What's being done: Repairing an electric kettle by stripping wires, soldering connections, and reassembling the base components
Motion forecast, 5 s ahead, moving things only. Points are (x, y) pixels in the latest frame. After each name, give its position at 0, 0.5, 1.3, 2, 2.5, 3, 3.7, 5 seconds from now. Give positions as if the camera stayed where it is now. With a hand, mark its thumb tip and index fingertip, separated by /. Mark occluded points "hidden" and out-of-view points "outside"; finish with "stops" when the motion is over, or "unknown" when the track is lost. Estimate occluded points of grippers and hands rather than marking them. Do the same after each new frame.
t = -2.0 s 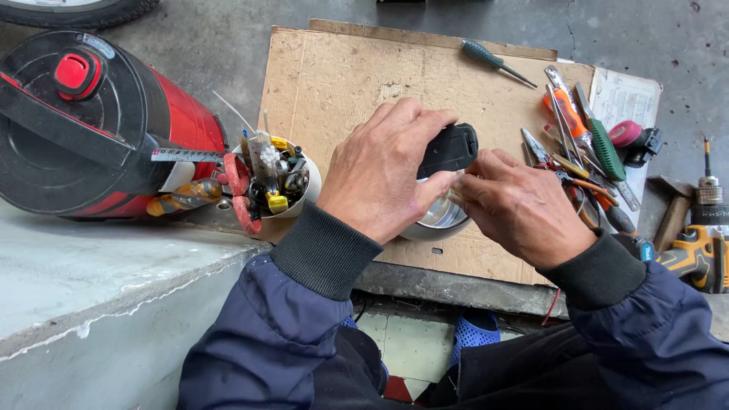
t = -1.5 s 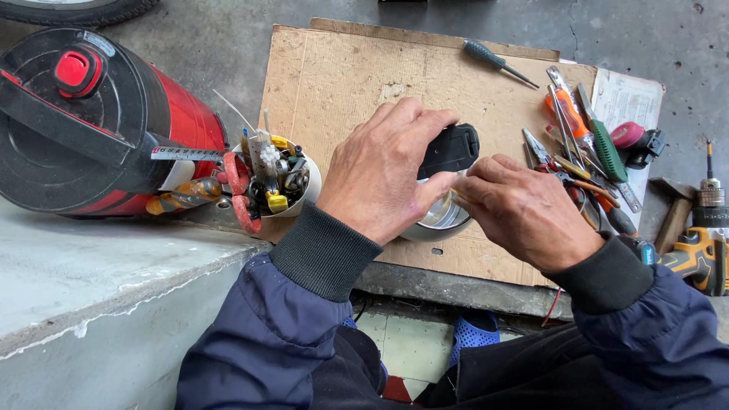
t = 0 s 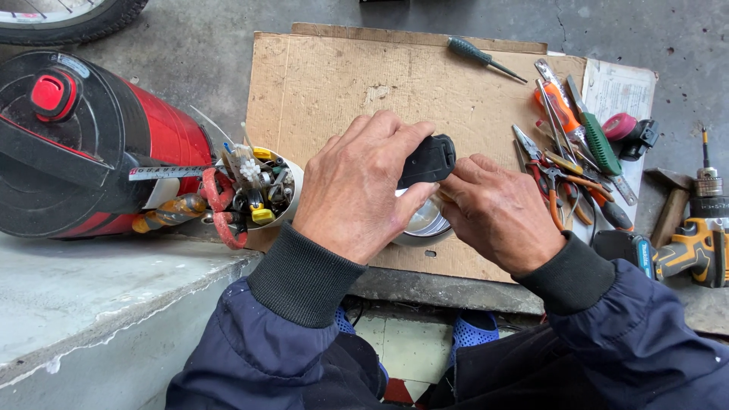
black headlamp with orange rim: (428, 161) (429, 158) (428, 157) (422, 160) (429, 178) (417, 156) (411, 154) (430, 123)
orange-handled knife: (440, 196) (442, 196) (447, 195) (455, 173) (469, 178) hidden hidden (620, 205)
left hand: (423, 182)/(429, 129) (422, 178)/(425, 125) (424, 179)/(426, 125) (439, 182)/(407, 133) (454, 187)/(407, 156) (403, 139)/(405, 140) (393, 138)/(393, 144) (430, 136)/(409, 91)
right hand: (452, 204)/(439, 181) (436, 214)/(424, 204) (449, 205)/(447, 192) (463, 180)/(470, 180) (489, 190)/(480, 168) (461, 200)/(470, 197) (432, 220)/(452, 222) (723, 254)/(706, 228)

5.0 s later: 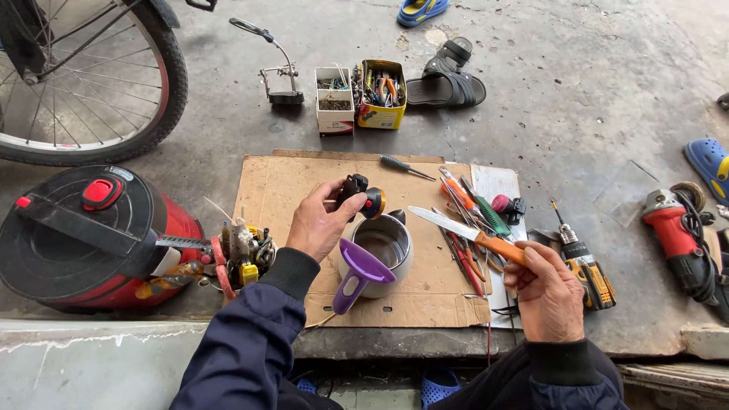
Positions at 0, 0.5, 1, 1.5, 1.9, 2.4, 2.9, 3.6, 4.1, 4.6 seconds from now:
black headlamp with orange rim: (361, 197) (361, 195) (357, 195) (383, 202) (381, 202) (373, 205) (374, 205) (374, 211) stops
orange-handled knife: (478, 237) (464, 211) (456, 220) (455, 218) (402, 233) (383, 249) (369, 245) (393, 236) (376, 245) (399, 238)
left hand: (360, 202)/(348, 182) (365, 195)/(345, 182) (363, 195)/(341, 181) (402, 210)/(382, 176) (402, 212)/(380, 178) (377, 218)/(368, 190) (381, 218)/(370, 192) (378, 229)/(378, 194) (373, 227)/(373, 196) (371, 228)/(369, 199)
right hand: (533, 255)/(522, 242) (488, 251)/(486, 236) (479, 255)/(476, 235) (461, 210)/(469, 210) (397, 238)/(405, 240) (387, 257)/(390, 252) (380, 268)/(375, 254) (401, 247)/(397, 235) (388, 266)/(380, 252) (398, 243)/(398, 237)

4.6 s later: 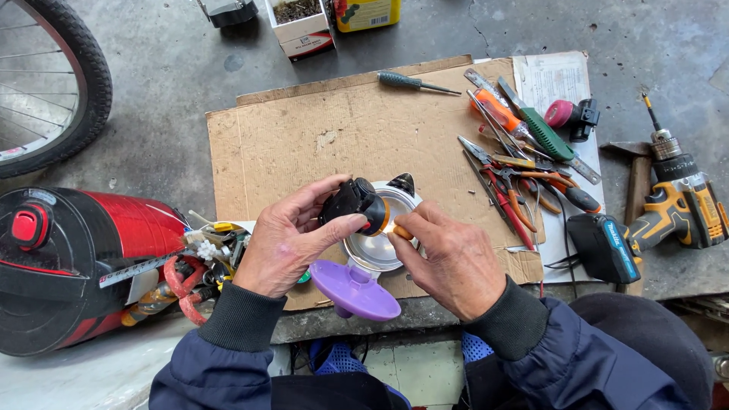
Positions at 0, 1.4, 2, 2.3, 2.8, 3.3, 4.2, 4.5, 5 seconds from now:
black headlamp with orange rim: (357, 207) (350, 210) (354, 212) (352, 215) (353, 212) (350, 222) (339, 207) stops
orange-handled knife: (400, 231) (381, 235) (379, 238) (385, 237) (395, 235) (405, 233) (386, 225) (388, 229) (392, 234)
left hand: (356, 230)/(350, 181) (351, 222)/(334, 177) (355, 225)/(337, 176) (355, 229)/(331, 171) (356, 220)/(340, 185) (357, 234)/(344, 200) (351, 234)/(341, 185) stops
right hand: (399, 238)/(398, 229) (389, 250)/(401, 253) (387, 253)/(401, 258) (390, 254)/(402, 255) (395, 251)/(406, 248) (414, 243)/(416, 239) (401, 237)/(402, 234) (400, 241)/(405, 237) (403, 236)/(402, 232)

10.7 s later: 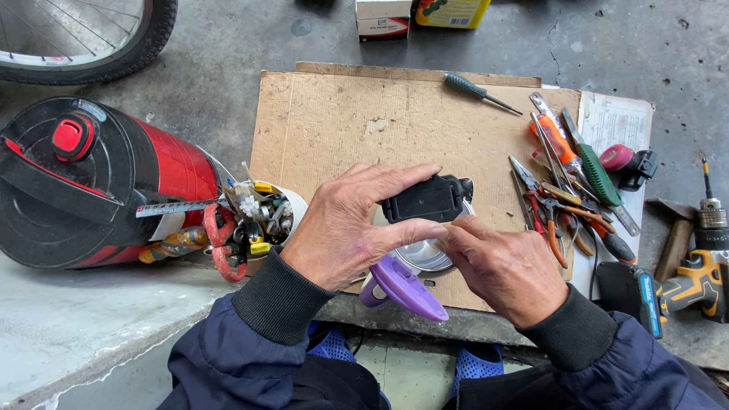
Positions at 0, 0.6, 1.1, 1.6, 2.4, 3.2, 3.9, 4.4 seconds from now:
right hand: (452, 246)/(446, 234) (445, 257)/(443, 242) (443, 252)/(434, 234) (441, 253)/(435, 233) (450, 255)/(443, 236) (433, 269)/(427, 246) (438, 240)/(448, 239) (437, 267)/(433, 253)

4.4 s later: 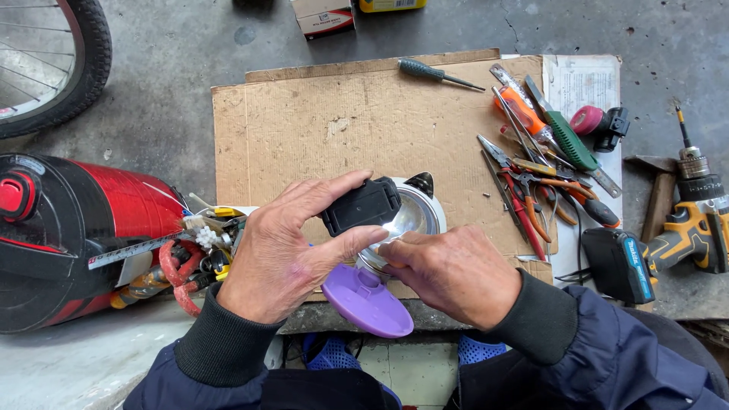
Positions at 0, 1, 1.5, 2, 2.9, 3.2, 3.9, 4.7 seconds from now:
black headlamp with orange rim: (362, 207) (352, 201) (326, 184) (316, 204) (436, 403) (474, 372) (488, 371) (487, 378)
orange-handled knife: hidden (401, 215) (437, 213) (592, 221) (542, 292) (547, 394) hidden hidden
left hand: (373, 242)/(365, 175) (366, 227)/(354, 178) (342, 205)/(318, 157) (309, 225)/(286, 163) outside/(372, 368) (452, 406)/(427, 339) (486, 390)/(455, 330) (511, 409)/(471, 338)
right hand: (399, 272)/(394, 258) (413, 220)/(411, 202) (503, 157)/(497, 162) (705, 103)/(672, 124) (557, 285)/(552, 268) (659, 316)/(655, 281) (511, 400)/(514, 324) (525, 406)/(509, 342)

